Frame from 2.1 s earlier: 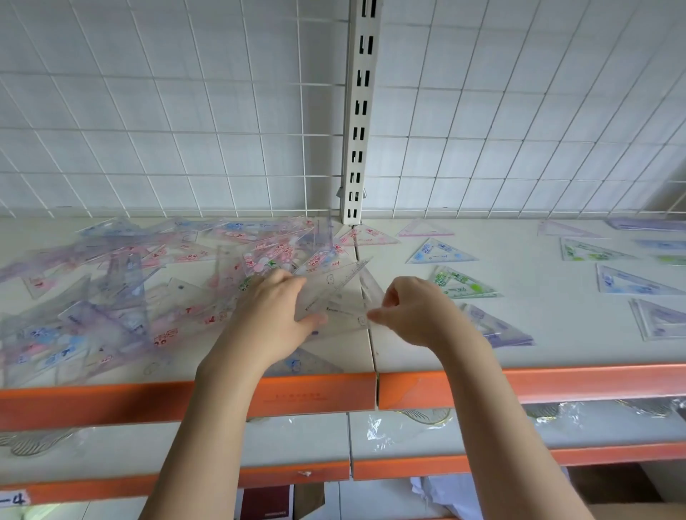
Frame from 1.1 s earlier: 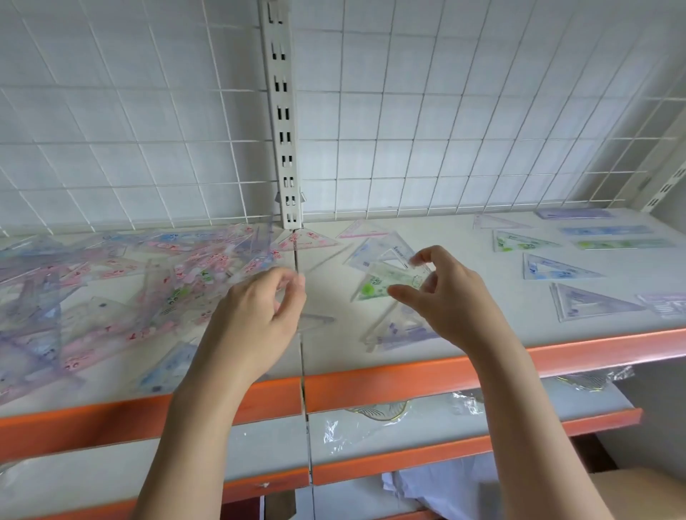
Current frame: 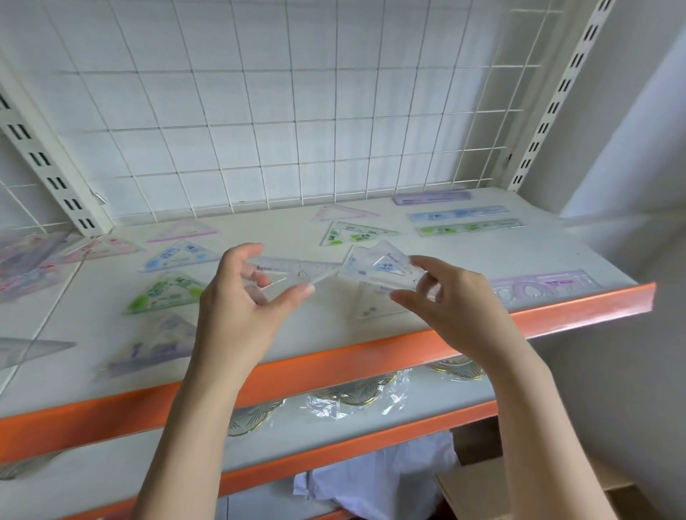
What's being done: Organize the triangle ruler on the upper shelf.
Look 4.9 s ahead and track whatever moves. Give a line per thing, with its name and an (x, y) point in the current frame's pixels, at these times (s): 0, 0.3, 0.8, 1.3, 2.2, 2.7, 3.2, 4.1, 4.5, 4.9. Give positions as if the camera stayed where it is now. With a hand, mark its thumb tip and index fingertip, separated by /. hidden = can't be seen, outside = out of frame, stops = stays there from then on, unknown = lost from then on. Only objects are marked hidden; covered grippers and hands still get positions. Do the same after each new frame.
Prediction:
clear purple-tinted triangle ruler: (384, 267) (412, 275) (396, 294) (405, 297) hidden hidden hidden hidden hidden hidden
clear purple-tinted triangle ruler: (287, 273) (329, 268) (335, 274) (404, 280) (342, 298) stops
clear purple-tinted triangle ruler: (21, 352) (21, 352) (21, 352) (21, 352) (21, 352) (21, 352) (21, 352) outside outside outside
left hand: (304, 282)/(266, 242) (328, 287)/(270, 227) (329, 293)/(275, 239) (402, 303)/(357, 250) (169, 307)/(161, 283) outside outside outside outside outside
right hand: (390, 287)/(403, 250) (425, 293)/(437, 265) (403, 305)/(401, 271) (444, 292)/(439, 266) (207, 291)/(209, 275) outside/(5, 326) outside/(10, 335) outside outside outside

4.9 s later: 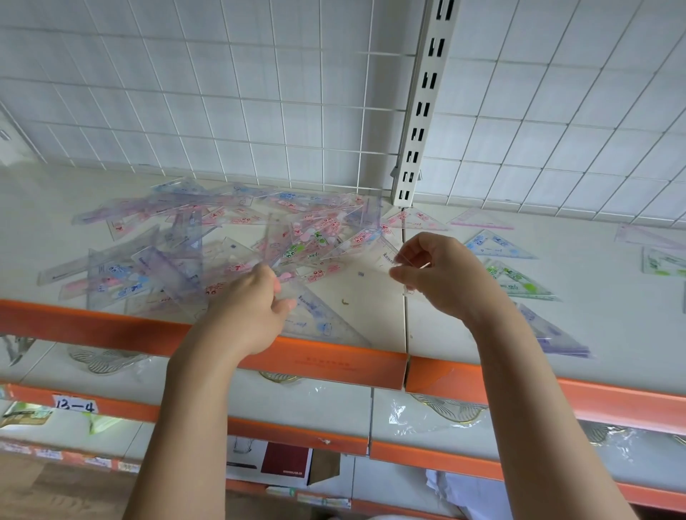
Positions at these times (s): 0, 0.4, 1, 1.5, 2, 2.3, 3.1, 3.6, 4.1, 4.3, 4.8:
clear purple-tinted triangle ruler: (381, 261) (419, 250) (638, 263) outside outside outside hidden hidden hidden hidden hidden
clear purple-tinted triangle ruler: (305, 303) (325, 267) (536, 257) outside outside outside outside stops
left hand: (293, 291)/(278, 285) (308, 252)/(317, 220) (549, 270)/(510, 196) outside/(659, 262) outside outside outside (516, 284)/(480, 262) (336, 325)/(311, 286) (320, 329)/(286, 283) (321, 327)/(302, 291)
right hand: (390, 266)/(394, 261) (432, 250)/(428, 251) (638, 286)/(657, 228) outside outside outside outside (551, 292)/(534, 268) (402, 291)/(393, 263) (386, 286)/(379, 258) (371, 289)/(367, 265)

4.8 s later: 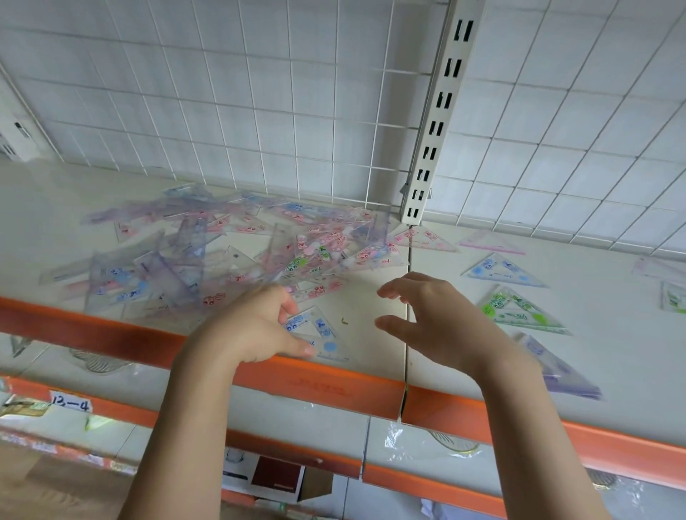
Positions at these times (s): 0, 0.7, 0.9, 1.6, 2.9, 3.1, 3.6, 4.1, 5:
blue-patterned triangle ruler: (313, 333) (317, 335) (319, 332) (317, 336) (346, 261) (388, 252) (531, 278) outside outside
clear purple straight ruler: (378, 228) (378, 228) (378, 228) (378, 228) (406, 239) (438, 232) (568, 267) outside outside
left hand: (319, 347)/(302, 307) (327, 355)/(329, 297) (326, 355)/(323, 306) (327, 359)/(319, 301) (339, 247)/(344, 237) (402, 261)/(386, 221) (536, 297)/(504, 247) outside outside
right hand: (373, 311)/(370, 284) (362, 308)/(360, 280) (364, 304)/(362, 275) (370, 271)/(371, 253) (426, 262)/(427, 270) (473, 267)/(462, 269) (598, 291)/(611, 276) outside outside

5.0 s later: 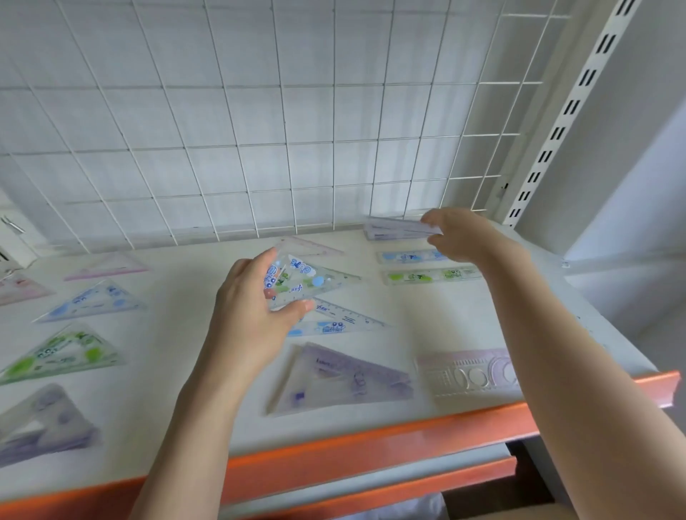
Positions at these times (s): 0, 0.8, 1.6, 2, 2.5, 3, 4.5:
blue-patterned triangle ruler: (297, 279) (265, 270) (109, 290) (110, 298) (88, 304) (65, 310) (65, 310)
clear purple straight ruler: (402, 226) (385, 229) (399, 232) stops
small pink-patterned triangle ruler: (16, 289) (16, 289) (16, 289) (16, 289) (16, 289) (4, 291) outside
left hand: (309, 296)/(278, 239) (269, 285)/(239, 230) (93, 309)/(89, 263) (84, 305)/(81, 259) outside outside outside
right hand: (436, 234)/(424, 216) (393, 229)/(385, 213) (173, 295)/(181, 275) (131, 304)/(143, 286) outside outside/(27, 266) outside

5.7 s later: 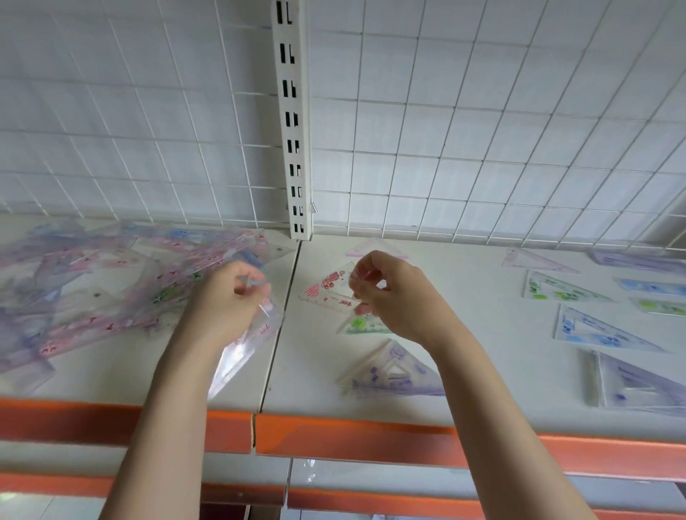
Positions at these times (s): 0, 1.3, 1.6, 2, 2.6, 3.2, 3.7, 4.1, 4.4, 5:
small pink-patterned triangle ruler: (334, 289) (322, 256) (317, 250) (308, 254) (303, 254) (308, 254) stops
long pink-patterned triangle ruler: (247, 338) (212, 295) (196, 270) (185, 263) (218, 264) (363, 279) (496, 305) (456, 247) (445, 253) (448, 256)
left hand: (267, 286)/(265, 279) (190, 279)/(183, 247) (193, 275)/(160, 226) (162, 259)/(140, 224) (213, 271)/(177, 228) (381, 290)/(345, 249) (534, 317)/(487, 290) (489, 255)/(446, 244) (475, 260)/(433, 244) (504, 278)/(469, 256)
right hand: (352, 274)/(353, 282) (316, 271)/(330, 224) (312, 266)/(328, 242) (306, 266)/(322, 248) (291, 265)/(296, 252) (462, 274)/(444, 256) (621, 316)/(594, 296) (623, 308)/(602, 285) (601, 298)/(581, 275) (563, 291)/(547, 272)

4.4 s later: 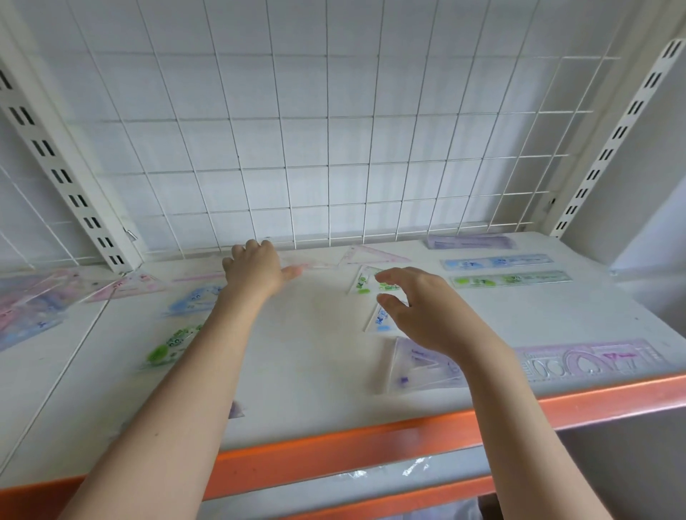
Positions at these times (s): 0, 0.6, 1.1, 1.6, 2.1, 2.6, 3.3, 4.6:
left hand: (302, 265)/(266, 255) (329, 279)/(305, 261) (318, 279)/(295, 258) (313, 275)/(288, 252) (92, 337)/(89, 318) outside outside outside
right hand: (380, 287)/(372, 267) (354, 286)/(349, 269) (340, 289)/(335, 273) (315, 288)/(310, 271) (121, 331)/(134, 300) (7, 352)/(34, 320) (23, 308)/(39, 312) (45, 293)/(47, 301)

